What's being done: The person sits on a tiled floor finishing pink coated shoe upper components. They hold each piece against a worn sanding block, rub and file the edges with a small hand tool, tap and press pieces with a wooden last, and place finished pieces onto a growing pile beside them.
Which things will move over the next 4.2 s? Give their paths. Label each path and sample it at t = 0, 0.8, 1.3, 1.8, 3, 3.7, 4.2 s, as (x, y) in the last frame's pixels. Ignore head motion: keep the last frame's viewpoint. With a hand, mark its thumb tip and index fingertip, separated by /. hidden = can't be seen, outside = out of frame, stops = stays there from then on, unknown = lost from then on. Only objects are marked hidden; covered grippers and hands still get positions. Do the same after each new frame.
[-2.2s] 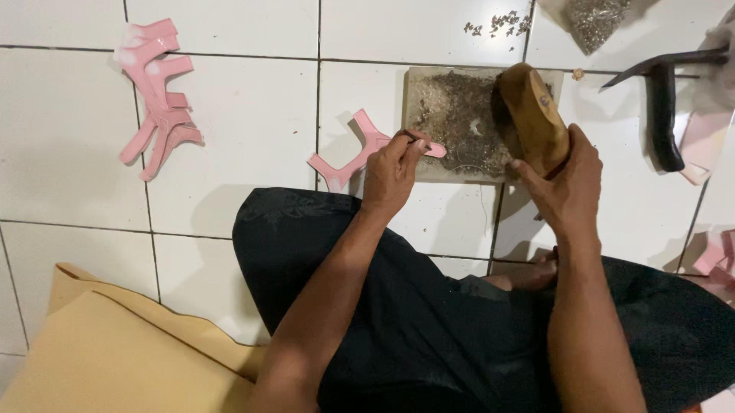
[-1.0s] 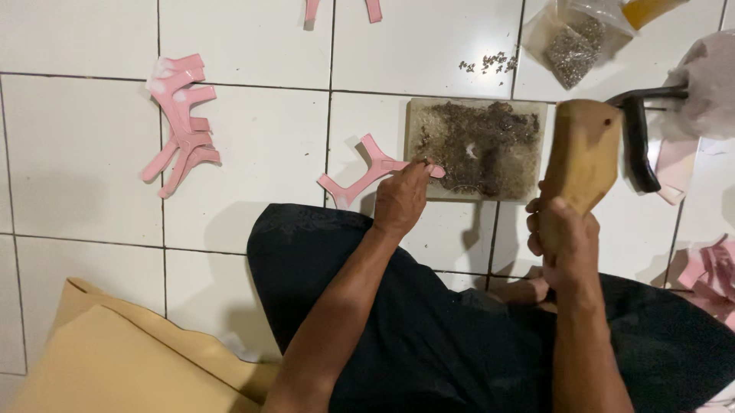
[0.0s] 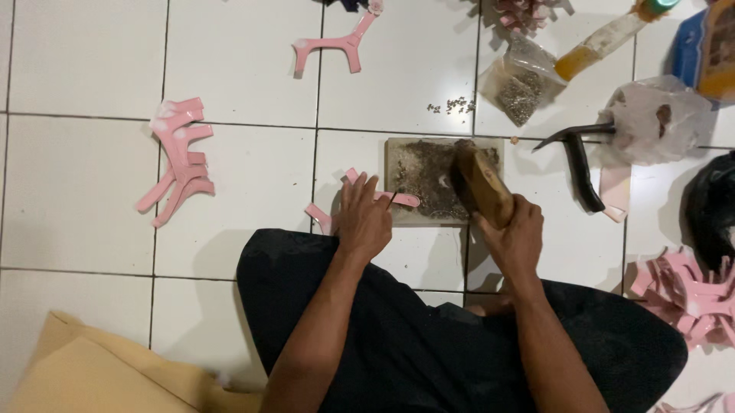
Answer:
thin metal hand tool: (392, 200) (397, 222) (183, 231) (162, 180) (399, 183) (402, 190) (401, 191)
pink shoe upper piece: (358, 193) outside hidden hidden hidden hidden hidden
pink shoe upper piece: (184, 181) (184, 181) (184, 181) (181, 163) (375, 196) (370, 197) (369, 196)
left hand: (384, 208)/(385, 197) (412, 220)/(413, 220) (195, 222)/(205, 223) (180, 179)/(169, 171) (408, 186)/(405, 182) (409, 193)/(410, 193) (408, 193)/(411, 193)
right hand: (474, 216)/(511, 196) (718, 286)/(696, 276) unknown

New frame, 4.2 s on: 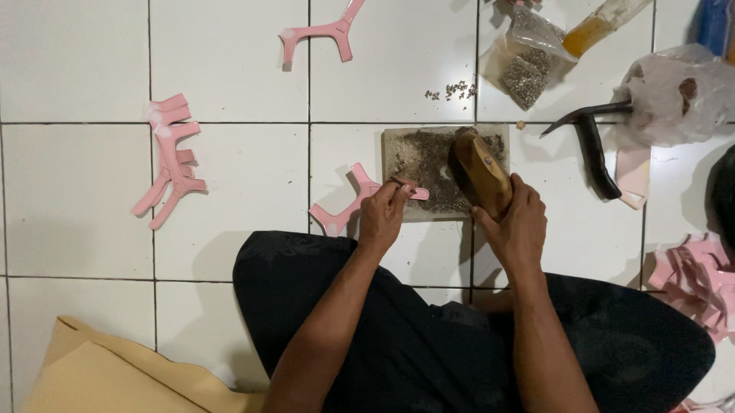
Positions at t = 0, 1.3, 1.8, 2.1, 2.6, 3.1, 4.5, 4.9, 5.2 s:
wooden shoe last: (482, 174) (500, 172) (490, 169) (498, 178) (498, 178) (498, 178) (498, 178) (491, 169) (489, 171)
thin metal hand tool: (401, 184) (394, 169) (387, 179) (404, 230) (325, 212) (330, 209) (375, 197) (403, 166) (403, 170)
pink shoe upper piece: (366, 192) (366, 193) (392, 202) (461, 238) outside hidden hidden hidden hidden
pink shoe upper piece: (178, 181) (178, 181) (178, 181) (178, 181) (178, 181) (178, 181) (365, 169) stops
left hand: (407, 186)/(411, 185) (406, 183)/(403, 181) (391, 199)/(386, 199) (422, 230)/(431, 207) (356, 195)/(360, 199) (339, 211)/(343, 210) (382, 196)/(378, 202) (410, 169)/(408, 163) (412, 169)/(411, 167)
right hand: (474, 213)/(516, 176) (478, 213)/(522, 195) (479, 207)/(517, 175) (466, 264)/(449, 246) (697, 293)/(732, 300) (498, 239)/(504, 218) (413, 175)/(415, 169) (503, 192)/(521, 174) (477, 201)/(520, 172)

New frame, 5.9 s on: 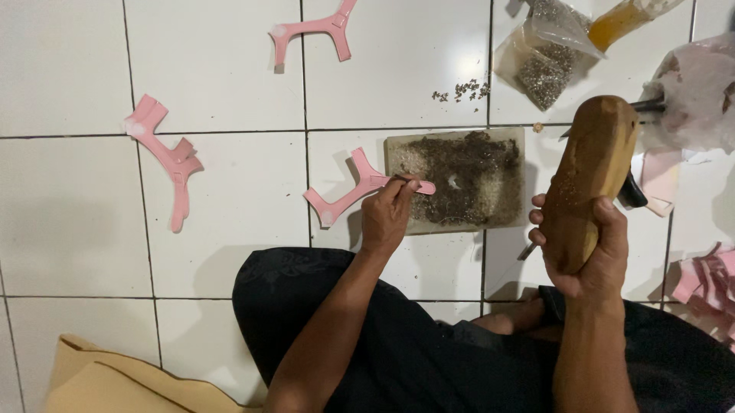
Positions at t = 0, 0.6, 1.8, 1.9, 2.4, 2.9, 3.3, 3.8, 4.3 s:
wooden shoe last: (588, 184) (539, 174) (502, 167) (502, 168) (516, 179) stops
thin metal hand tool: (405, 180) (412, 181) (409, 183) (404, 183) (435, 227) (408, 257) (464, 291) (435, 219) (406, 234)
pink shoe upper piece: (367, 182) (368, 182) (367, 174) (395, 195) (483, 268) (471, 239) (466, 264) outside hidden
left hand: (414, 183)/(413, 179) (419, 183)/(420, 180) (396, 198)/(395, 189) (396, 197)/(396, 187) (455, 233)/(459, 218) (416, 259)/(414, 263) (478, 300)/(478, 299) (446, 229)/(439, 232) (409, 244)/(413, 236)
right hand: (604, 200)/(563, 180) (513, 221)/(511, 215) (494, 199)/(544, 170) (498, 194)/(549, 166) (537, 259)/(543, 239) (474, 284)/(488, 257) (501, 287)/(488, 274) outside (669, 272)/(682, 265)

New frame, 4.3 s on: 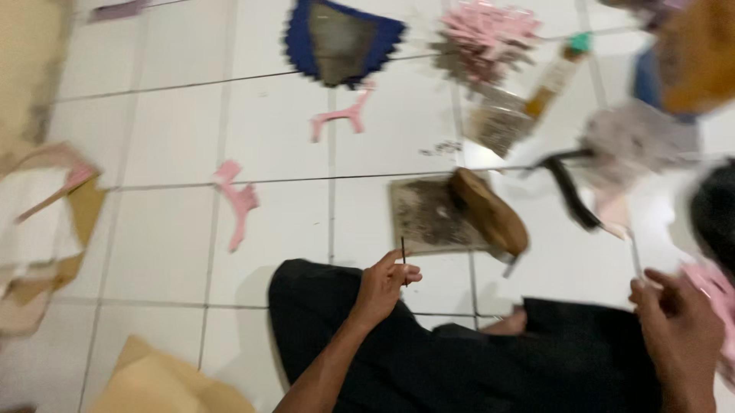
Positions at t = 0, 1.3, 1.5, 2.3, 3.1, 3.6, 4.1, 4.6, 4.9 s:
wooden shoe last: (489, 212) (489, 212) (489, 212) (489, 212) (484, 208) (545, 197) (548, 189) (520, 198) (456, 219)
thin metal hand tool: (403, 260) (342, 222) (371, 232) (385, 221) (401, 222) (400, 222) (403, 222) (410, 226) (415, 222)
pink shoe upper piece: (240, 202) (343, 204) (371, 213) (415, 228) (373, 226) stops
left hand: (405, 268)/(410, 263) (361, 217)/(355, 217) (395, 228)/(394, 227) (393, 214)/(395, 214) (409, 221)/(411, 220) (407, 222)/(410, 221) (408, 222)/(409, 221) (413, 227)/(413, 223) (418, 227)/(419, 219)
right hand: (639, 288)/(653, 284) (421, 246)/(421, 230) (409, 227)/(407, 222) (464, 231)/(466, 226) (481, 237)/(518, 206) (536, 211)/(523, 213) (544, 211)/(525, 207) (496, 237)/(508, 235) (448, 261)/(476, 226)

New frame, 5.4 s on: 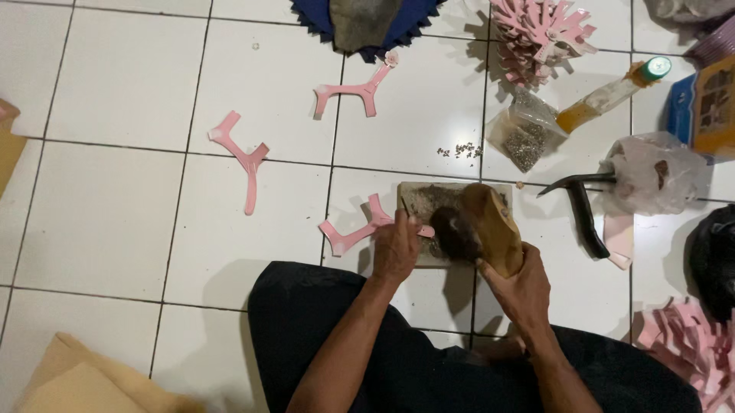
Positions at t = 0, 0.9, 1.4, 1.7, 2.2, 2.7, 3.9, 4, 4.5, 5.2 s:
thin metal hand tool: (405, 209) (413, 239) (371, 239) (289, 213) (252, 181) (366, 225) (415, 227) (415, 229) (416, 229) (421, 232)
pink shoe upper piece: (378, 224) (517, 272) (726, 368) hidden hidden hidden hidden hidden hidden hidden
pink shoe upper piece: (249, 162) (249, 162) (249, 162) (249, 162) (264, 155) (354, 205) (385, 232) stops
left hand: (416, 225)/(413, 220) (424, 249)/(428, 233) (385, 228)/(388, 227) (310, 205)/(313, 204) (268, 184)/(259, 183) (393, 225)/(386, 225) (423, 230)/(422, 229) (423, 232)/(423, 230) (423, 233)/(424, 231) (428, 236)/(427, 233)
right hand: (481, 266)/(520, 246) (526, 306)/(528, 289) (682, 362)/(722, 372) (599, 299)/(617, 294) (552, 266)/(563, 259) (403, 223)/(403, 219) (442, 273)/(440, 246) (450, 261)/(452, 243) (485, 245)/(520, 228) (483, 245)/(519, 226)

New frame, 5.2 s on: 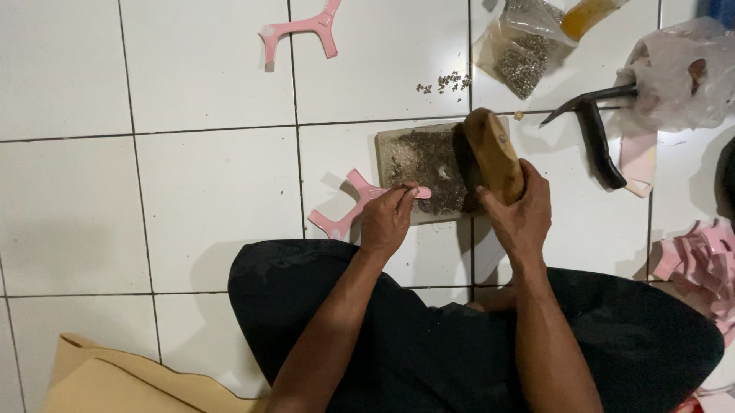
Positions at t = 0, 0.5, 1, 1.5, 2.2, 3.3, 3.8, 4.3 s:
wooden shoe last: (494, 157) (509, 184) (478, 164) (482, 163) (556, 216) (494, 169) (539, 159) (583, 196)
thin metal hand tool: (407, 187) (414, 186) (420, 184) (389, 198) (373, 238) (381, 222) (381, 227) (385, 228)
pink shoe upper piece: (366, 194) (368, 194) (368, 196) (381, 197) (517, 275) hidden hidden hidden
left hand: (415, 190)/(414, 187) (419, 193)/(422, 190) (419, 195)/(419, 189) (381, 207)/(382, 201) (385, 242)/(389, 233) (389, 225)/(389, 228) (388, 229)/(384, 237) (393, 229)/(388, 235)
right hand: (480, 191)/(521, 163) (489, 241)/(533, 189) (472, 217)/(516, 178) (479, 195)/(524, 163) (531, 298)/(525, 277) (505, 192)/(537, 158) (519, 188)/(566, 153) (487, 204)/(494, 179)

